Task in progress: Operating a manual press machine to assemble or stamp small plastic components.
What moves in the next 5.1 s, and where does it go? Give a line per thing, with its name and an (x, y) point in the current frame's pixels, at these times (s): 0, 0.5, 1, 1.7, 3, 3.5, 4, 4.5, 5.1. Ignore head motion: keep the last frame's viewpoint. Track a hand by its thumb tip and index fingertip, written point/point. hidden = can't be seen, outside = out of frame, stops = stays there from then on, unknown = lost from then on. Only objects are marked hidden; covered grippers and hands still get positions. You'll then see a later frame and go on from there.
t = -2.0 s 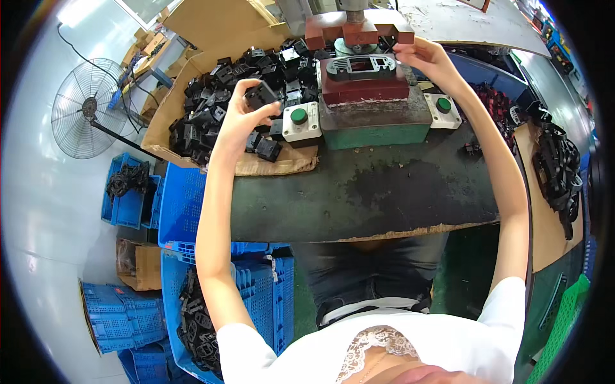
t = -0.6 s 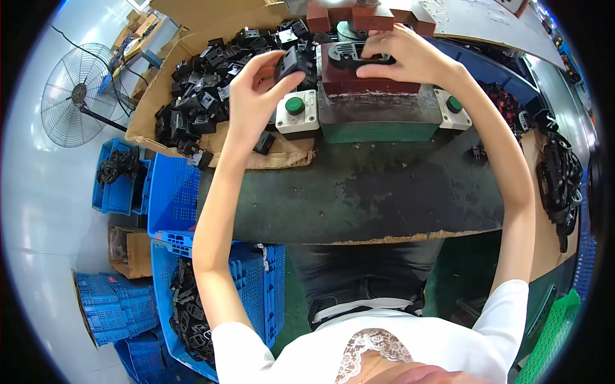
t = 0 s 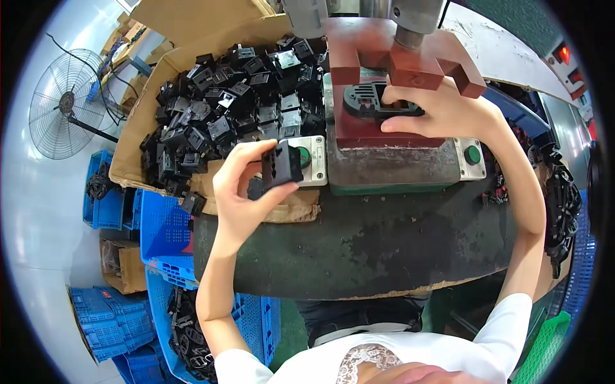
black oval power strip housing: (382, 102) (381, 102) (390, 104) (387, 100) (399, 114) stops
black square socket module: (282, 165) (289, 181) (287, 177) (305, 121) (386, 86) (393, 89) (393, 91) (394, 97) (394, 97)
left hand: (291, 185)/(274, 141) (300, 206)/(281, 155) (296, 201)/(279, 151) (317, 141)/(293, 101) (383, 99)/(378, 64) (390, 99)/(394, 73) (386, 104)/(388, 79) (301, 163)/(293, 163) (305, 157)/(289, 161)
right hand: (392, 127)/(392, 101) (387, 132)/(388, 102) (405, 121)/(394, 99) (398, 107)/(395, 87) (409, 91)/(407, 76) (418, 90)/(410, 73) (418, 91)/(412, 79) (483, 157)/(486, 148) (475, 158)/(481, 154)

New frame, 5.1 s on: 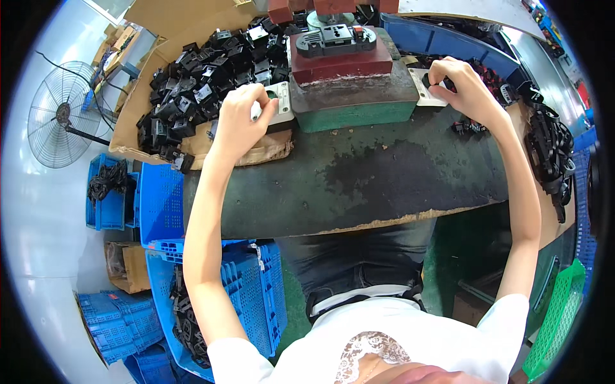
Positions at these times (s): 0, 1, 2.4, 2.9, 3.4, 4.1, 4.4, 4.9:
black oval power strip housing: (335, 42) (335, 42) (250, 102) (229, 115) (228, 128) hidden hidden hidden
black square socket module: (335, 35) (335, 35) (245, 103) (224, 117) (223, 129) hidden hidden hidden
small red rocker switch: (358, 33) (358, 33) (270, 84) (246, 97) (244, 113) hidden hidden hidden
black oval power strip housing: hidden hidden (403, 48) (359, 53) (365, 40) (335, 62) (321, 51) (323, 42)
black square socket module: hidden hidden hidden hidden hidden (221, 130) (221, 130) (169, 113)
left hand: (275, 102)/(260, 106) (288, 59)/(278, 50) (262, 124)/(233, 83) (243, 135)/(211, 98) (239, 146)/(212, 112) (162, 184)/(128, 179) (214, 146)/(205, 119) (157, 117)/(168, 110)
right hand: (437, 87)/(442, 81) (546, 102)/(552, 97) (422, 33)/(406, 32) (371, 40)/(351, 30) (401, 66)/(370, 55) (346, 49)/(343, 36) (334, 68)/(334, 43) (338, 55)/(328, 34)

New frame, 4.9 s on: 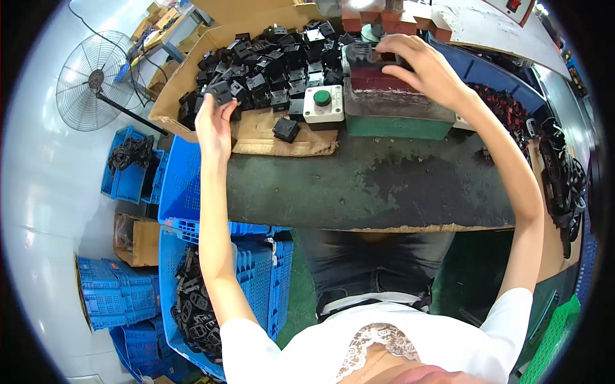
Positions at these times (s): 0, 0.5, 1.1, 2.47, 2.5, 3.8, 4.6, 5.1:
black oval power strip housing: (379, 56) (391, 57) stops
black square socket module: (219, 93) (228, 83) (265, 67) (378, 42) (380, 43) (388, 48) (395, 48) (392, 51)
left hand: (207, 95)/(219, 90) (232, 76)/(231, 76) (273, 61)/(270, 57) (389, 55)/(376, 31) (392, 57)/(380, 33) (387, 59)/(385, 35) (385, 60)/(388, 41) (354, 59)/(354, 44)
right hand: (390, 69)/(384, 49) (439, 71)/(430, 41) (488, 126)/(478, 114) (423, 46)/(426, 47) (418, 41)/(422, 44) (412, 53)/(410, 42) (416, 50)/(413, 41) (413, 55)/(410, 50)

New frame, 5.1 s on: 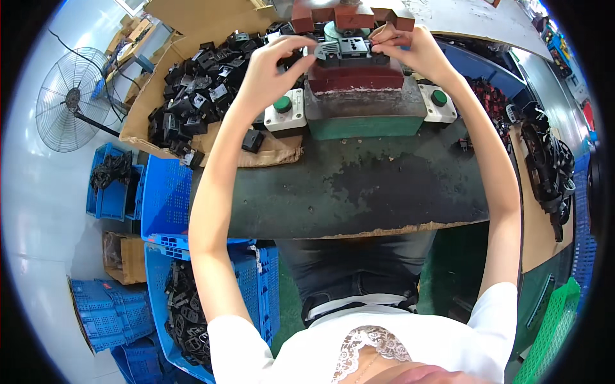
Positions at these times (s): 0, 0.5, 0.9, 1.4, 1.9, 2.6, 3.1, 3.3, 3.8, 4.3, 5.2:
black oval power strip housing: (353, 52) (353, 52) (353, 52) (353, 52) (353, 52) (353, 52) (357, 55) (349, 67) (316, 93) (229, 138) hidden
black square socket module: (354, 46) (354, 46) (354, 46) (354, 46) (354, 46) (354, 46) (354, 55) (345, 66) (313, 91) (227, 138) hidden
small red rocker switch: (373, 43) (375, 43) (377, 45) (375, 47) (375, 47) (375, 47) (380, 54) (375, 64) (343, 80) (249, 119) hidden
black oval power strip housing: hidden hidden hidden hidden hidden (533, 148) (530, 138) (536, 127) (466, 64) (346, 75) (347, 52)
left hand: (313, 60)/(312, 45) (282, 111)/(282, 101) (282, 111)/(283, 103) (280, 113)/(284, 106) (283, 111)/(284, 107) (320, 57)/(310, 39) (357, 78)/(347, 38) (347, 90)/(338, 45) (323, 118)/(300, 78) (241, 158)/(209, 120) (160, 168)/(154, 162)
right hand: (377, 49)/(375, 44) (383, 49)/(378, 40) (387, 47)/(382, 35) (449, 102)/(450, 95) (442, 102)/(445, 95) (532, 159)/(540, 151) (538, 149)/(543, 145) (540, 130)/(547, 130) (488, 84)/(493, 47) (341, 76)/(330, 64) (348, 63)/(333, 45)

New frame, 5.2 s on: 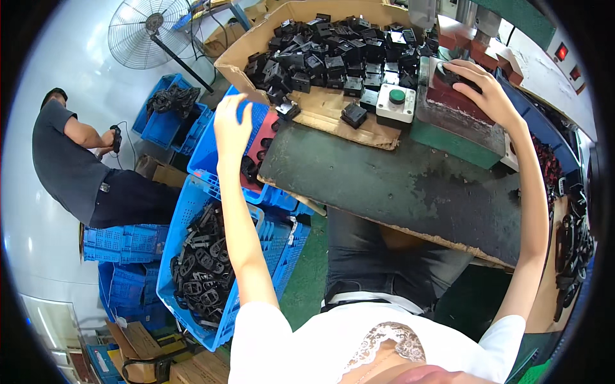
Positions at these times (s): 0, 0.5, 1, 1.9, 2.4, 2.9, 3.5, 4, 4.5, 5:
black square socket module: hidden (314, 68) (281, 53) (435, 59) (454, 62) (463, 69) (471, 78) stops
small red rocker switch: hidden hidden hidden hidden (521, 102) (507, 93) (487, 82) (482, 81) (482, 81) hidden
left hand: (250, 106)/(245, 98) (310, 78)/(317, 56) (289, 47)/(281, 44) (442, 82)/(439, 58) (462, 72)/(450, 64) (466, 83)/(462, 59) (461, 82)/(469, 70) (395, 104)/(396, 95) (390, 104)/(395, 99) (402, 109)/(401, 102)
right hand: (458, 87)/(450, 66) (513, 127)/(510, 115) (554, 159)/(552, 155) (528, 140)/(528, 133) (518, 108)/(518, 97) (502, 85)/(499, 79) (488, 83)/(487, 71) (484, 85)/(484, 79) (484, 87)/(482, 78) (517, 102)/(515, 89)

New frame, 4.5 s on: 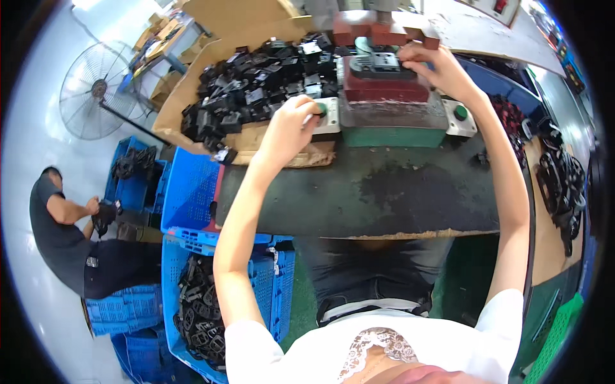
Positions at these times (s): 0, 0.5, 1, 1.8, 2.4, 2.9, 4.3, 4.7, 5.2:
black oval power strip housing: (382, 66) (382, 66) (382, 66) (382, 66) (385, 65) (380, 106) (220, 149) (182, 190) hidden
black square socket module: (385, 61) (385, 61) (385, 61) (385, 61) (386, 63) (382, 107) (219, 151) (181, 190) hidden
small red rocker switch: (404, 60) hidden hidden (404, 65) (404, 62) (407, 105) (238, 136) (189, 179) hidden
black oval power strip housing: hidden hidden hidden hidden hidden (549, 171) (380, 67) stops
left hand: (316, 119)/(318, 113) (331, 119)/(327, 112) (339, 111)/(337, 105) (337, 78)/(328, 76) (388, 81)/(370, 53) (372, 123)/(367, 87) (231, 162)/(204, 139) (193, 193)/(169, 184) (236, 158)/(222, 145)
right hand: (408, 65)/(404, 56) (452, 65)/(447, 53) (471, 110)/(469, 100) (459, 118)/(461, 94) (525, 161)/(532, 139) (550, 181)/(560, 167) (389, 76)/(374, 48) (386, 74)/(382, 54) (387, 73)/(378, 50)

